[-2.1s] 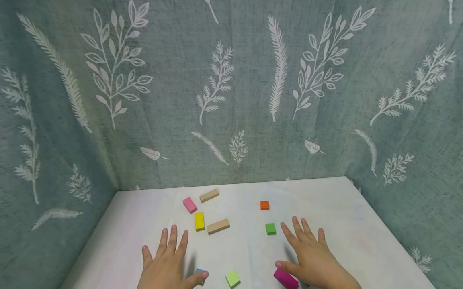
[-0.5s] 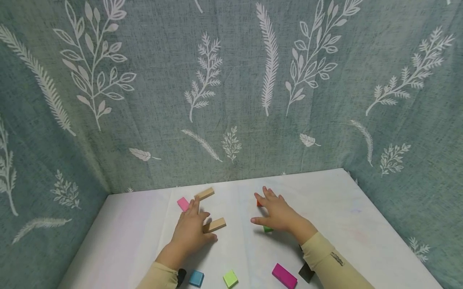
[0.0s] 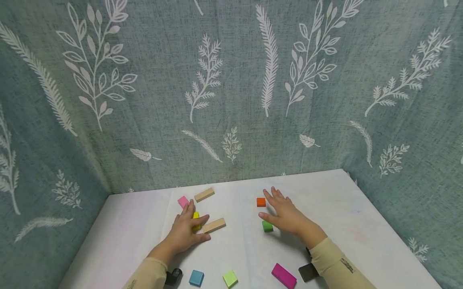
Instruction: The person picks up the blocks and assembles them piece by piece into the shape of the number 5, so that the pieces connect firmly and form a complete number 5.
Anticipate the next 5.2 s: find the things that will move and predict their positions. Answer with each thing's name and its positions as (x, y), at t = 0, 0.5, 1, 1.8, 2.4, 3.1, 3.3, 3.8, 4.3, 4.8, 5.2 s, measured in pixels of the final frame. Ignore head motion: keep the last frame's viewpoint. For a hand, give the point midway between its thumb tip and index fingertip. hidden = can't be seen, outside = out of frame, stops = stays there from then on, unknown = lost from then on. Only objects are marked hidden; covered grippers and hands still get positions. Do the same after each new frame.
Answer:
long plain wooden block: (214, 226) (216, 220) (217, 211) (239, 193) (240, 199) stops
small orange block: (261, 202) (261, 202) (261, 202) (261, 202) (261, 202) (261, 202) (261, 202) (261, 202) (260, 197) (254, 196) (254, 197)
left hand: (205, 225) (206, 220) (208, 214) (230, 195) (231, 200) (229, 201) (228, 200) stops

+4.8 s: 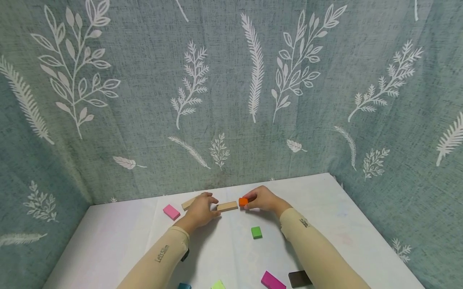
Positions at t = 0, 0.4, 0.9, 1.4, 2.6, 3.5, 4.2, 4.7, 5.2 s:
left hand: (214, 207) (214, 208) (213, 209) (214, 208) (218, 208) (208, 202) (167, 222) (176, 229) (168, 224)
right hand: (237, 203) (236, 203) (237, 204) (236, 204) (236, 204) (238, 202) (264, 219) (278, 248) (276, 251)

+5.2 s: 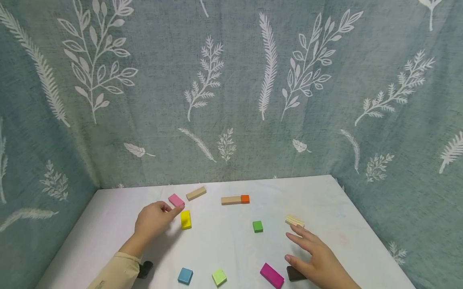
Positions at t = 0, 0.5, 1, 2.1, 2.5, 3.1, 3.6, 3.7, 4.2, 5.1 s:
yellow block: (186, 219) (187, 219) (189, 220) (198, 219) (198, 219) (201, 212) (207, 205) (208, 204) (213, 201) (216, 200)
left hand: (175, 213) (185, 226) (178, 223) (191, 215) (194, 217) (198, 212) (203, 205) (204, 205) (208, 203) (211, 201)

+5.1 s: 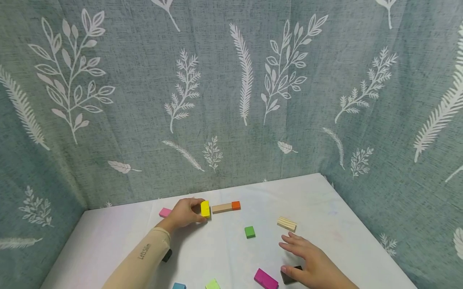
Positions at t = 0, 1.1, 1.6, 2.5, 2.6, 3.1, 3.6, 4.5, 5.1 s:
left hand: (201, 210) (203, 214) (203, 214) (201, 207) (194, 199) (180, 211) (160, 211) (165, 217) (168, 214)
right hand: (273, 255) (272, 255) (272, 256) (248, 243) (243, 245) (256, 251) (270, 253) stops

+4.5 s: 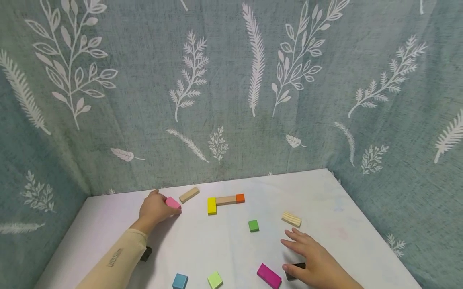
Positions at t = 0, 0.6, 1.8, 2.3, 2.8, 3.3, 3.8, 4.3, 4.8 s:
light pink block: (174, 204) (175, 203) (200, 218) (202, 220) (206, 221) (209, 223) (211, 223) stops
left hand: (168, 208) (171, 205) (196, 219) (199, 221) (202, 223) (205, 224) (206, 226) stops

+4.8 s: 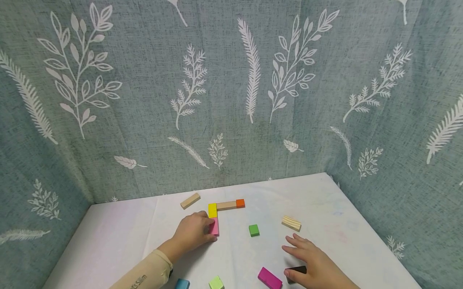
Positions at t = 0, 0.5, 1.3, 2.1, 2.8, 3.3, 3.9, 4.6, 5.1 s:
long plain wooden block: (190, 201) (190, 201) (190, 201) (189, 200) (208, 195) (233, 216) (233, 223) (233, 227) (233, 227)
left hand: (209, 231) (200, 218) (144, 233) (146, 237) (148, 237) unknown
right hand: (276, 257) (271, 262) (184, 197) (183, 202) (198, 197) (225, 214) (227, 224) (229, 232) (228, 233)

